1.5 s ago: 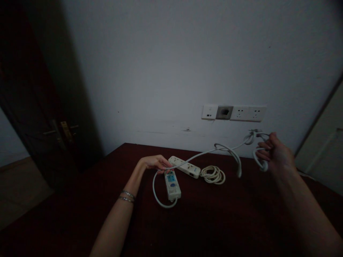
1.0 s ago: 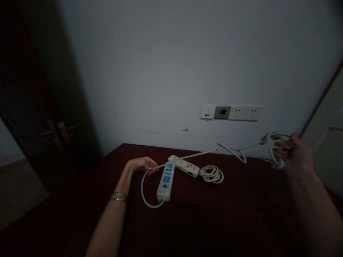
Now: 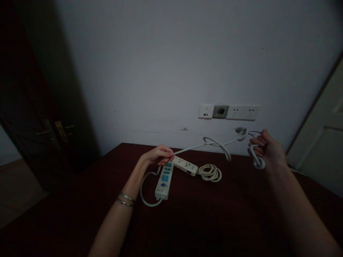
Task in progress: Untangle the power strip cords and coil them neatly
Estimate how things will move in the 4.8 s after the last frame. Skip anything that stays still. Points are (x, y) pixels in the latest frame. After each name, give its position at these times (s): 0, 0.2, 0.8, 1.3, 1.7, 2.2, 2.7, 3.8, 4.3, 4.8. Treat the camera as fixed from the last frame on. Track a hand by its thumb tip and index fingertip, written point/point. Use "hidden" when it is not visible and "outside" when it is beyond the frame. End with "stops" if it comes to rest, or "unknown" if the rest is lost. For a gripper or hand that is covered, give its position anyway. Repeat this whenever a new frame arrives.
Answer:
left hand: (173, 155)/(171, 161) (166, 152)/(163, 158) (162, 159)/(160, 163) (171, 161)/(174, 146) (200, 175)/(203, 172) (195, 153)/(198, 160) (195, 148)/(198, 156) (205, 165)/(204, 164) (219, 178)/(221, 180) (196, 150)/(203, 161)
right hand: (260, 130)/(267, 143) (267, 135)/(274, 146) (282, 139)/(291, 147) (239, 129)/(252, 145) (229, 132)/(240, 151) (233, 136)/(232, 142) (197, 151)/(191, 144) (214, 150)/(215, 150) (225, 155)/(224, 156) (230, 142)/(229, 143)

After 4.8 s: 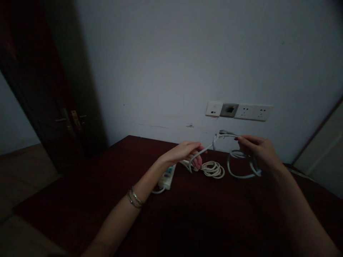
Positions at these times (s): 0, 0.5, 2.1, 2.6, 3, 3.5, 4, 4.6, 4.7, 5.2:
white power strip with blue sockets and grey cord: (168, 176) (168, 176) (175, 123) (170, 129) (171, 128) (174, 125) (179, 142) (187, 149) (187, 149) (194, 160)
left hand: (202, 144)/(208, 155) (181, 164)/(173, 160) (173, 117)/(169, 117) (168, 122)/(163, 122) unknown
right hand: (237, 139)/(236, 141) (248, 142)/(248, 141) (228, 169)/(230, 172) (255, 201)/(253, 205) (252, 245)/outside (249, 170)/(245, 171) (241, 151)/(240, 156) (224, 186)/(223, 186) (226, 187)/(223, 185) (223, 141)/(220, 132)

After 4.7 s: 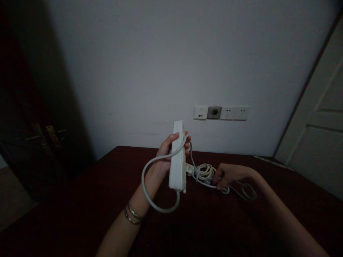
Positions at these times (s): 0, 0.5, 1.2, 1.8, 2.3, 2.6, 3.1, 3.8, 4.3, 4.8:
white power strip with blue sockets and grey cord: (178, 157) (185, 169) (189, 163) (189, 155) (176, 147) (154, 139) (165, 141) (185, 158) (169, 149) (166, 138)
left hand: (180, 135)/(188, 134) (190, 140)/(203, 143) (188, 137)/(192, 142) (180, 136)/(179, 142) (166, 134)/(166, 135) (144, 130)/(145, 129) (174, 140)/(162, 132) (180, 137)/(185, 145) (165, 134)/(160, 137) (180, 139)/(160, 132)
right hand: (219, 190)/(217, 189) (211, 146)/(207, 137) (210, 151)/(207, 145) (220, 142)/(218, 139) (213, 154)/(212, 153) (197, 171)/(192, 171) (196, 178)/(190, 178) (201, 164)/(197, 167) (193, 199)/(189, 193) (196, 201)/(188, 193)

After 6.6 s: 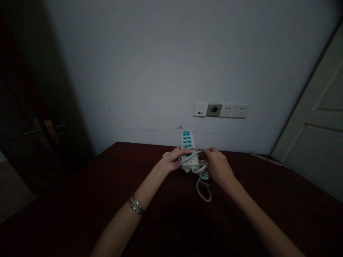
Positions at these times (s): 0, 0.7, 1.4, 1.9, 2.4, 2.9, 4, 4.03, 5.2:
white power strip with blue sockets and grey cord: (189, 151) (190, 151) (173, 151) (172, 146) (174, 142) (175, 141) (177, 137) (178, 137) (180, 141)
left hand: (194, 153)/(195, 148) (198, 164)/(195, 149) (175, 147)/(177, 147) (173, 143)/(175, 142) (179, 144)/(177, 138) (180, 142)/(179, 139) (184, 144)/(177, 135) (185, 144)/(178, 136) (194, 149)/(182, 142)
right hand: (204, 159)/(201, 153) (207, 159)/(202, 154) (223, 137)/(228, 140) (204, 155)/(198, 151) (196, 157)/(198, 162) (197, 157)/(200, 158) (191, 155)/(198, 158) (191, 155)/(198, 158) (199, 150)/(209, 155)

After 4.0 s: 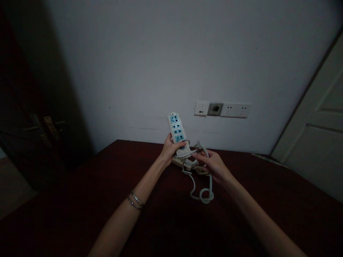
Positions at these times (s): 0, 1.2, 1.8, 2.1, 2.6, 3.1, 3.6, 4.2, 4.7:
white power strip with blue sockets and grey cord: (179, 136) (182, 140) (183, 138) (183, 140) (182, 141) (172, 137) (178, 134) (187, 139) (187, 145)
left hand: (186, 143)/(179, 134) (196, 148)/(183, 141) (193, 148)/(184, 141) (199, 151)/(187, 142) (195, 149)/(189, 145) (182, 142)/(178, 140) (190, 145)/(180, 138) (195, 150)/(187, 142) (191, 146)/(191, 152)
right hand: (193, 154)/(199, 157) (201, 148)/(211, 154) (199, 150)/(204, 153) (203, 148)/(210, 152) (202, 150)/(210, 154) (207, 144)/(205, 155) (194, 158)/(199, 163) (196, 161)/(205, 169) (198, 157)/(201, 165)

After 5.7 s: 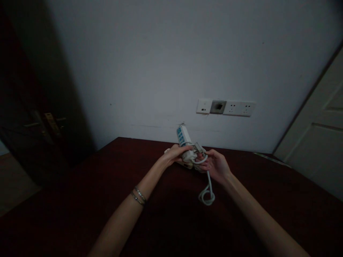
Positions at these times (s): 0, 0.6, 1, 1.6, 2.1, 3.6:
white power strip with blue sockets and grey cord: (185, 143) (186, 143) (191, 145) (199, 151) (198, 148) (188, 135)
left hand: (192, 146)/(192, 149) (194, 149)/(193, 150) (197, 157)/(193, 149) (200, 162)/(201, 159) (201, 157)/(200, 154) (196, 143)/(184, 135)
right hand: (205, 154)/(203, 156) (200, 157)/(199, 156) (206, 146)/(207, 143) (225, 136)/(232, 136) (240, 132)/(243, 129) (204, 149)/(202, 150)

